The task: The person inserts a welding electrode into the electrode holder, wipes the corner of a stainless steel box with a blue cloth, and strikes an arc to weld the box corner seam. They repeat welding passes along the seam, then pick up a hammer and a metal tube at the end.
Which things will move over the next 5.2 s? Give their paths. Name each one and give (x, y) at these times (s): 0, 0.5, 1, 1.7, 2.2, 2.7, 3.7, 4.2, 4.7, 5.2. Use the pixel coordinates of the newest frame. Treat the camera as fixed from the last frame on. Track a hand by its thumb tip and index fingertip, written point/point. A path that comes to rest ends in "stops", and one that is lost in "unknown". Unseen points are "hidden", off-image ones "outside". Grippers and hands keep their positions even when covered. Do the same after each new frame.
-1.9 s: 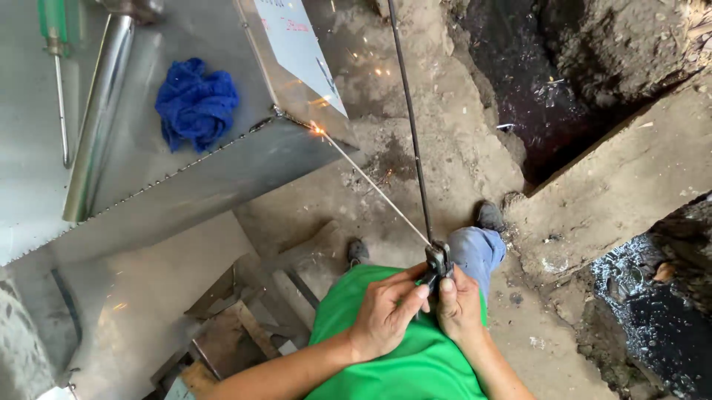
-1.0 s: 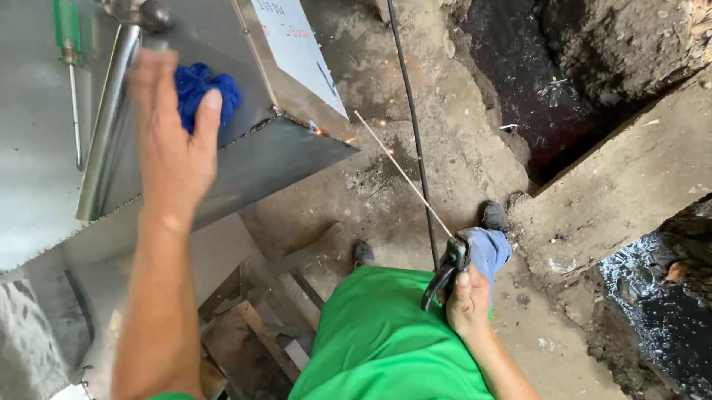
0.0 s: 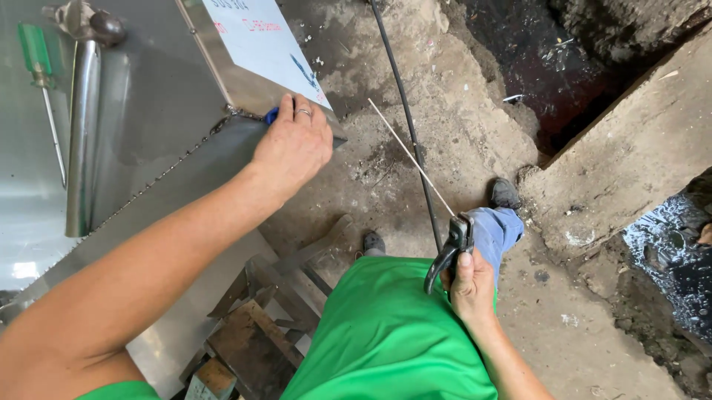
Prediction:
blue cloth: (273, 116) (234, 103) (226, 97) (186, 98) (174, 116) stops
black electrode holder with welding rod: (458, 238) (459, 236) (460, 232) (440, 239) (436, 234) stops
left hand: (315, 138)/(313, 111) (286, 140)/(285, 120) (278, 141)/(278, 126) (210, 109)/(190, 83) (417, 265)/(423, 256) (424, 269)/(430, 257) stops
right hand: (466, 255)/(447, 262) (467, 254)/(446, 260) (467, 251)/(447, 259) (446, 252)/(435, 255) (441, 250)/(431, 250) (444, 251)/(430, 258) stops

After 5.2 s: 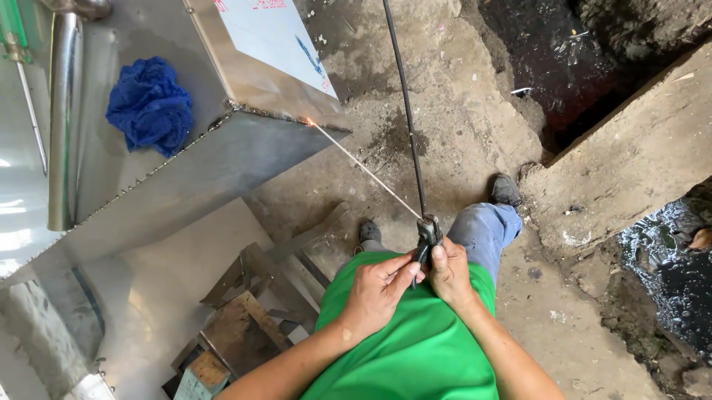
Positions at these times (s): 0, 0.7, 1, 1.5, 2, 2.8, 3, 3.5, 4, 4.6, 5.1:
right hand: (435, 248)/(420, 252) (434, 249)/(421, 256) (435, 250)/(422, 254) (435, 252)/(418, 253) (437, 254)/(423, 262) (436, 256)/(422, 264) (435, 255)/(420, 256) (436, 257)/(422, 266) stops

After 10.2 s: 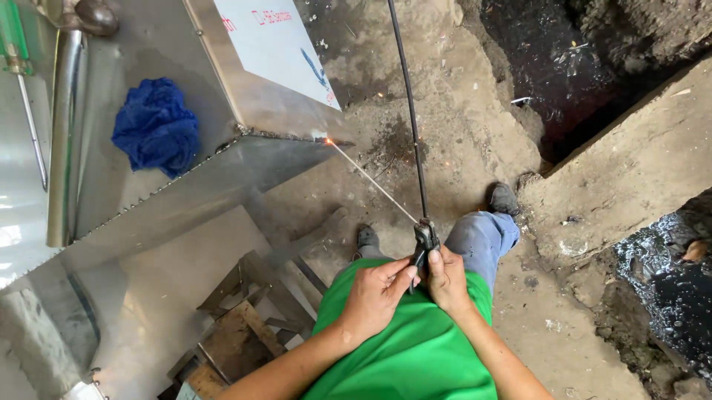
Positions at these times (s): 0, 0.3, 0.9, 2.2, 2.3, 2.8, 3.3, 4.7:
blue cloth: (156, 127) (156, 127) (156, 127) (156, 127) (156, 127) (156, 127) (156, 127) (282, 148)
black electrode holder with welding rod: (425, 241) (428, 243) (427, 246) (427, 250) (427, 249) (427, 250) (427, 251) (477, 246)
left hand: (412, 270)/(419, 259) (413, 271)/(420, 258) (412, 275)/(419, 263) (413, 279)/(419, 268) (412, 278)/(419, 268) (413, 280)/(419, 271) (413, 279)/(420, 271) (306, 182)/(310, 158)
right hand: (432, 251)/(423, 261) (435, 254)/(422, 262) (432, 256)/(420, 250) (434, 261)/(425, 273) (433, 262)/(424, 273) (435, 264)/(425, 276) (434, 263)/(423, 273) (486, 261)/(463, 274)

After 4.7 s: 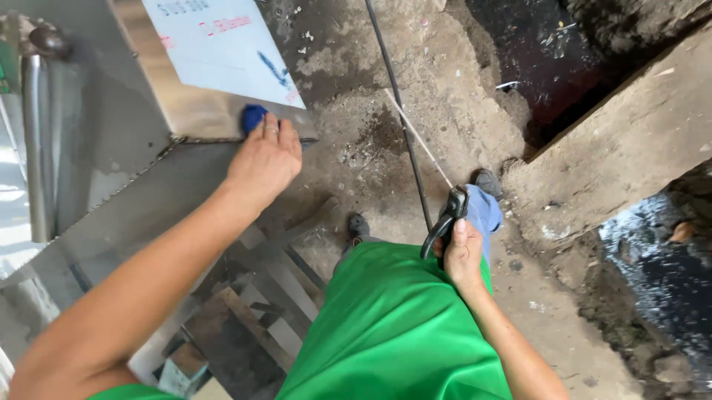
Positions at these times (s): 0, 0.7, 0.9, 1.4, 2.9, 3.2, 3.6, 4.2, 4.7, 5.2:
blue cloth: (255, 119) (257, 134) (282, 137) (282, 137) (235, 123) (226, 128) (291, 140) (309, 130) stops
black electrode holder with welding rod: (455, 209) (478, 201) (483, 194) (481, 191) (481, 188) (480, 185) (481, 187) (472, 178) (454, 182) (447, 182)
left hand: (283, 154)/(285, 129) (281, 160)/(283, 137) (300, 160)/(298, 144) (303, 162)/(299, 146) (281, 160)/(271, 130) (274, 162)/(267, 138) (310, 161)/(309, 147) (327, 160)/(323, 159) (338, 159)/(335, 159) (332, 159)/(328, 157)
right hand: (463, 222)/(443, 236) (485, 209)/(468, 227) (489, 205)/(473, 227) (488, 204)/(472, 221) (488, 200)/(474, 219) (487, 198)/(475, 215) (486, 197)/(473, 215) (478, 189)/(467, 214) (457, 192)/(453, 217) (451, 196)/(446, 218)

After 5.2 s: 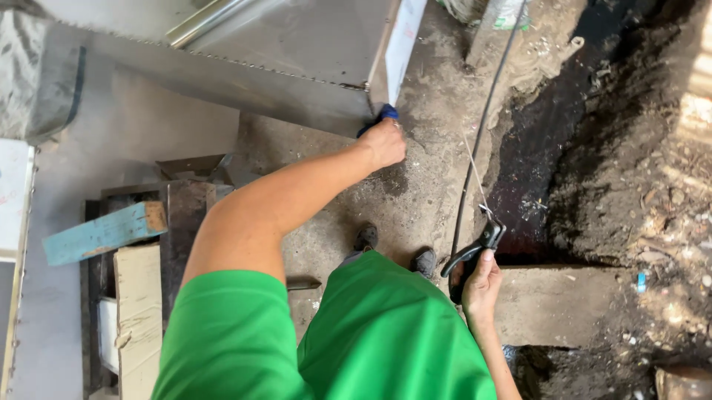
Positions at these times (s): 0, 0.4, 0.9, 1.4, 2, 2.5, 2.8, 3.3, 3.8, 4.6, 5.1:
blue cloth: (385, 116) (368, 82) (374, 105) (419, 91) (410, 102) (398, 116) (419, 90) (422, 117) (348, 113) (370, 166) (378, 148)
black electrode holder with welding rod: (489, 239) (485, 235) (486, 248) (446, 265) (442, 279) (441, 276) (455, 275) (491, 278) (524, 271) (521, 263) (508, 253)
left hand: (390, 151)/(385, 147) (363, 135)/(361, 131) (378, 143)/(374, 138) (406, 135)/(412, 122) (389, 130)/(412, 119) (376, 131)/(394, 124) (402, 124)/(426, 113) (424, 153)/(423, 149) (348, 159)/(349, 156) (373, 192)/(372, 184) (382, 187)/(379, 177)
right hand: (489, 252)/(464, 264) (487, 246)/(464, 261) (486, 260)/(459, 266) (444, 279)/(416, 277) (437, 290)/(414, 281) (437, 287)/(413, 280) (452, 288)/(426, 282) (490, 293)/(455, 289) (524, 281)/(492, 286) (520, 274)/(492, 287) (508, 264)/(478, 274)

